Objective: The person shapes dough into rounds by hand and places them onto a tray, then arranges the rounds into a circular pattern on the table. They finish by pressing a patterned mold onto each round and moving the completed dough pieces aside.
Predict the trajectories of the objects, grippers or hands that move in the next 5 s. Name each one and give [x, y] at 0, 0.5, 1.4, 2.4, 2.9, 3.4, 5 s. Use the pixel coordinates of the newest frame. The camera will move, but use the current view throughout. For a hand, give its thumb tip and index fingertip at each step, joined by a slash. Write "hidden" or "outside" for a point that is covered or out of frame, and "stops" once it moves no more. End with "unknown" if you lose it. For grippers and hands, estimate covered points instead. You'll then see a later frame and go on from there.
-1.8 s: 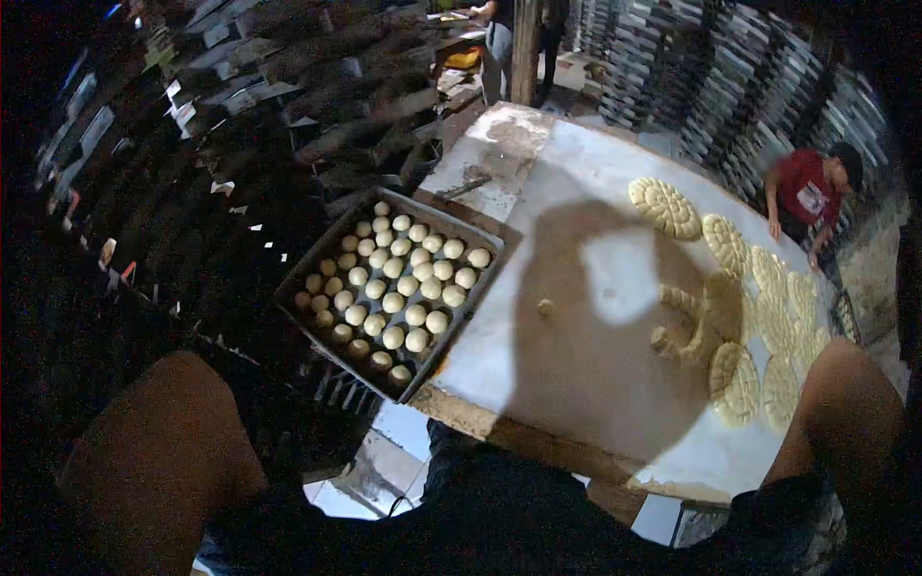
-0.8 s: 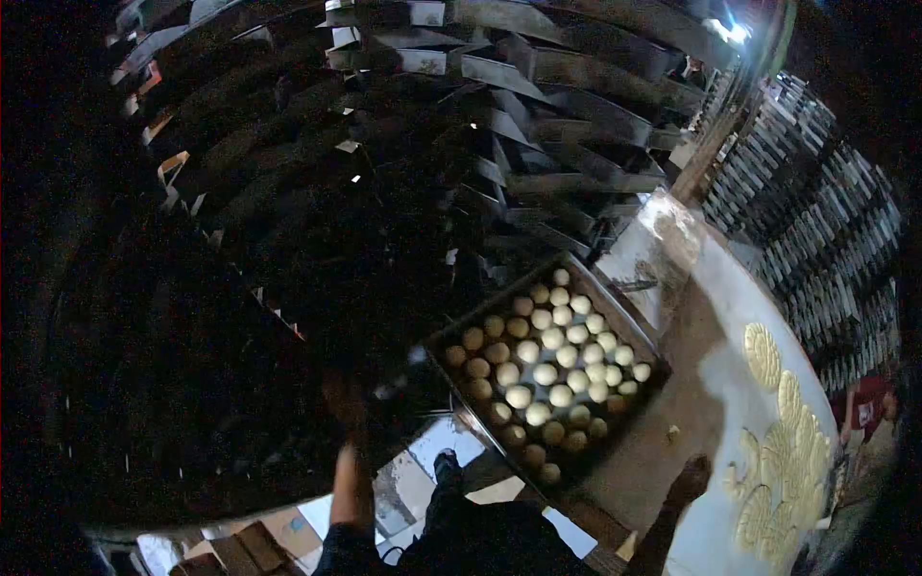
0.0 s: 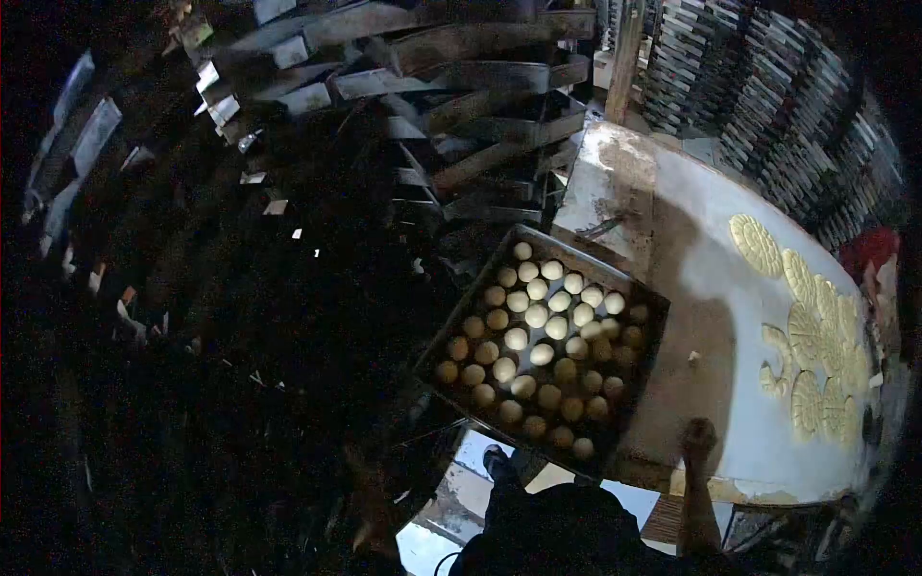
square metal baking tray with round marks: hidden [394, 422] [543, 325] [562, 337] stops
left hand: [351, 440]/[362, 425] [374, 525]/[384, 500] [468, 471]/[454, 441] [770, 394]/[764, 379] [760, 388]/[748, 377] [733, 434]/[732, 427] [691, 401]/[691, 390]

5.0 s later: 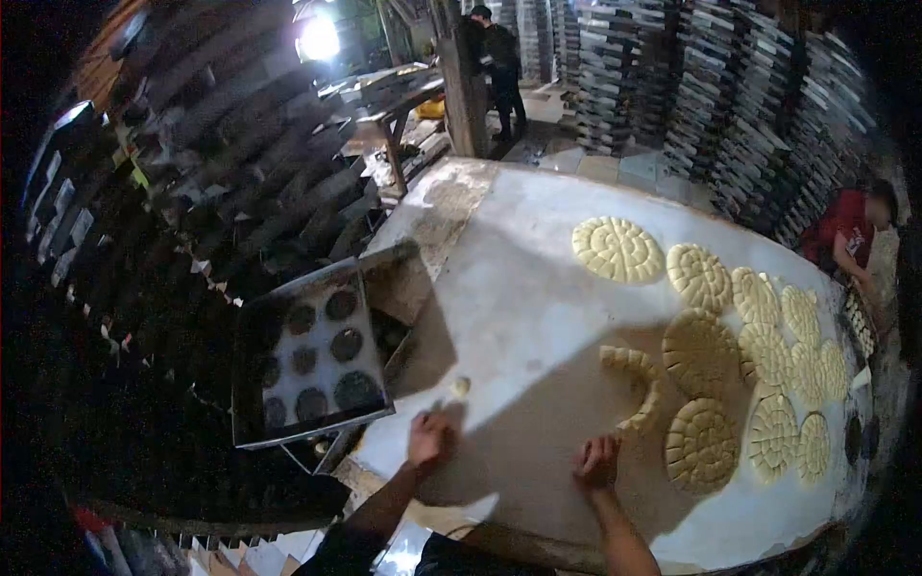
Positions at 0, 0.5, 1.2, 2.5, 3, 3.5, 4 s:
dough ball: [434, 429] [411, 471] hidden [363, 397] stops
dough ball: [589, 455] [567, 493] [364, 395] [338, 406] stops
dough ball: hidden hidden hidden [457, 467] [467, 448] [477, 431] [481, 424]
dough ball: hidden hidden hidden [504, 484] [589, 478] [557, 470] [571, 446]
left hand: [453, 433]/[450, 420] [414, 470]/[421, 455] [396, 405]/[394, 370] [466, 477]/[465, 466] [497, 439]/[489, 424] [496, 431]/[492, 418] [493, 426]/[493, 414]
right hand: [583, 447]/[591, 445] [564, 481]/[565, 489] [518, 475]/[527, 476] [490, 489]/[507, 483] [583, 474]/[598, 464] [553, 471]/[566, 460] [565, 437]/[571, 436]

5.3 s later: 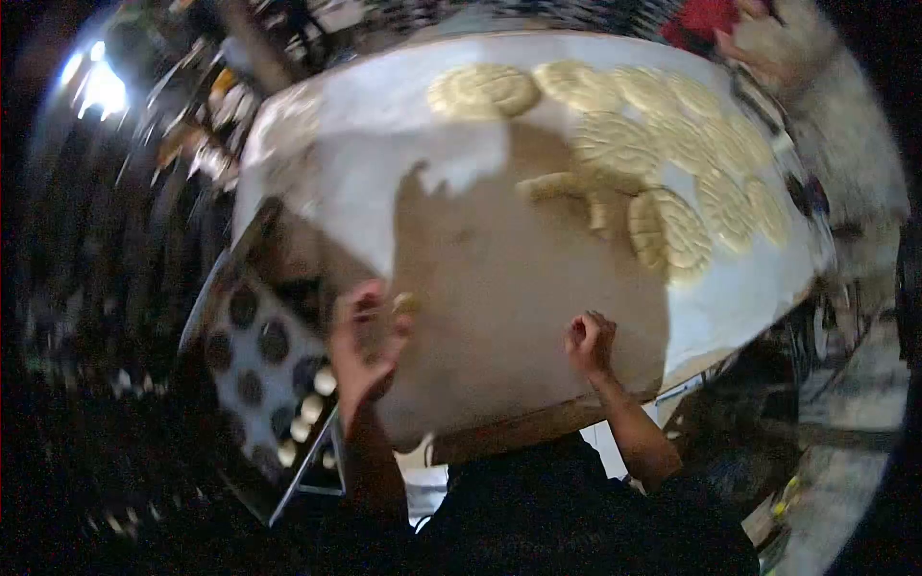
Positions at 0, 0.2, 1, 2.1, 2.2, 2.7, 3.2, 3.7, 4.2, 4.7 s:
dough ball: hidden hidden [490, 364] [423, 371] [433, 325] [413, 324] [398, 385] hidden hidden hidden
dough ball: hidden hidden [514, 357] [590, 317] [568, 292] [563, 270] [423, 315] [491, 358] [594, 336] [566, 391]
small dough scrap: [405, 304] [405, 304] [405, 304] [405, 304] [405, 304] [405, 304] [407, 303] [479, 345] [469, 310] [458, 277]
left hand: [406, 324]/[378, 291] [537, 236]/[517, 204] [488, 367]/[487, 355] [451, 362]/[445, 358] [455, 319]/[445, 316] [426, 326]/[423, 318] [412, 381]/[412, 374] [466, 365]/[463, 351] [568, 358]/[563, 343] [552, 411]/[537, 389]
right hand: [566, 326]/[576, 329] [614, 315]/[622, 322] [504, 360]/[517, 334] [580, 325]/[578, 312] [562, 301]/[563, 289] [554, 264]/[559, 262] [406, 310]/[419, 303] [473, 354]/[478, 349] [574, 322]/[585, 327] [540, 400]/[549, 384]

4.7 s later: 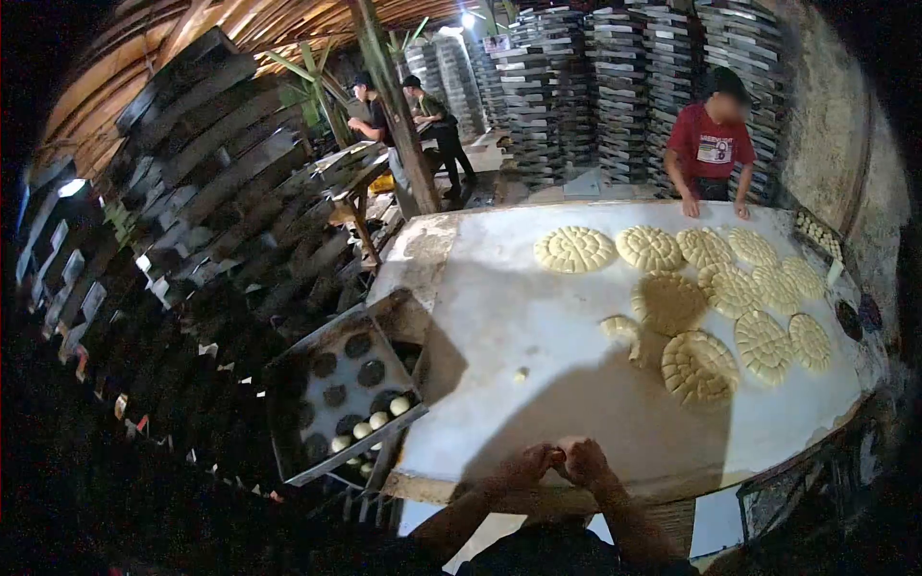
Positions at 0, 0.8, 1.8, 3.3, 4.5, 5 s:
dough ball: hidden [502, 463] [502, 416] [320, 453] stops
dough ball: [571, 459] [568, 444] [581, 419] [303, 464] stops
left hand: [553, 464]/[548, 450] [509, 466]/[513, 456] [515, 414]/[508, 409] [293, 444]/[280, 418] [538, 411]/[539, 407] [476, 458]/[474, 453]
right hand: [547, 458]/[559, 452] [550, 439]/[561, 435] [580, 407]/[585, 399] [351, 436]/[349, 428] [642, 408]/[648, 411] [524, 456]/[532, 450]

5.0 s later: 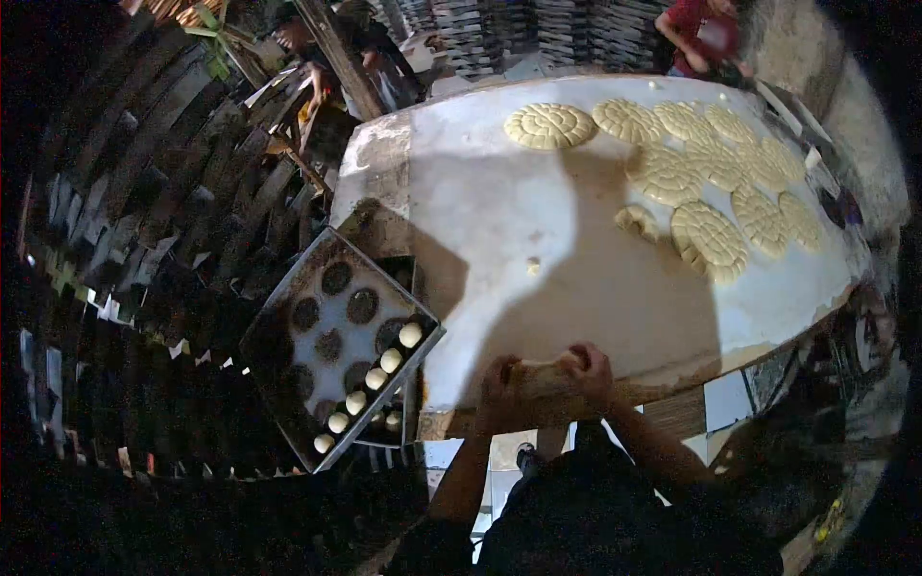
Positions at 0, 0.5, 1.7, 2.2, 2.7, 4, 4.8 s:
dough ball: [514, 372] [522, 312] [545, 352] [373, 336] hidden [387, 321] [387, 321]
dough ball: [572, 361] [641, 301] [631, 313] [413, 325] hidden [372, 341] [372, 341]
dough ball: hidden hidden hidden hidden hidden [533, 356] [545, 375]
dough ball: hidden hidden hidden hidden hidden [580, 345] [653, 353]
left hand: [516, 370]/[510, 365] [561, 301]/[542, 294] [555, 351]/[553, 334] [370, 336]/[363, 321] [443, 277]/[421, 256] [547, 354]/[539, 350] [562, 357]/[558, 352]
right hand: [570, 355]/[575, 346] [637, 291]/[648, 286] [623, 298]/[627, 293] [385, 329]/[380, 310] [596, 313]/[600, 307] [581, 343]/[586, 329] [652, 341]/[653, 327]

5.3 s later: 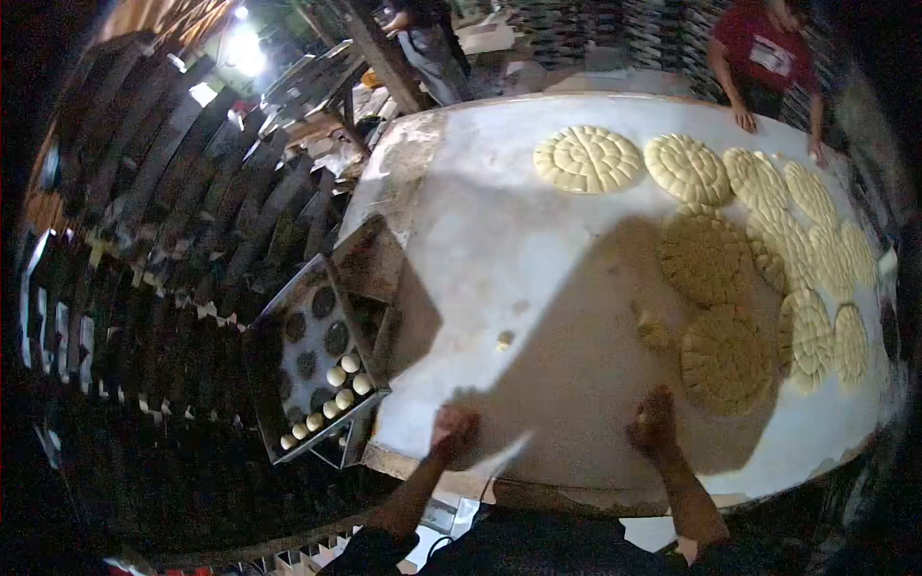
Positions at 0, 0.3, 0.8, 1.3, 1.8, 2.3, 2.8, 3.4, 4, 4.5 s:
dough ball: [457, 425] [491, 379] [312, 396] [321, 391] stops
dough ball: [644, 420] [623, 390] [424, 411] [442, 410] [307, 401] stops
dough ball: hidden hidden hidden hidden hidden hidden [478, 443] [515, 414] [489, 432] [466, 421]
dough ball: hidden hidden hidden hidden hidden hidden [520, 461] [585, 424] [602, 423] [586, 380]
left hand: [478, 418]/[477, 404] [493, 387]/[494, 374] [304, 411]/[299, 391] [297, 391]/[282, 372] [652, 351]/[670, 318] [545, 376]/[549, 364] [476, 451]/[475, 436] [535, 423]/[524, 410] [498, 425]/[498, 410] [479, 417]/[481, 412]
right hand: [629, 418]/[637, 410] [619, 380]/[626, 379] [392, 412]/[396, 398] [388, 406]/[389, 399] [648, 418]/[654, 417] [627, 410]/[639, 404] [520, 460]/[531, 449] [579, 422]/[588, 419] [595, 418]/[605, 404] [580, 366]/[590, 364]

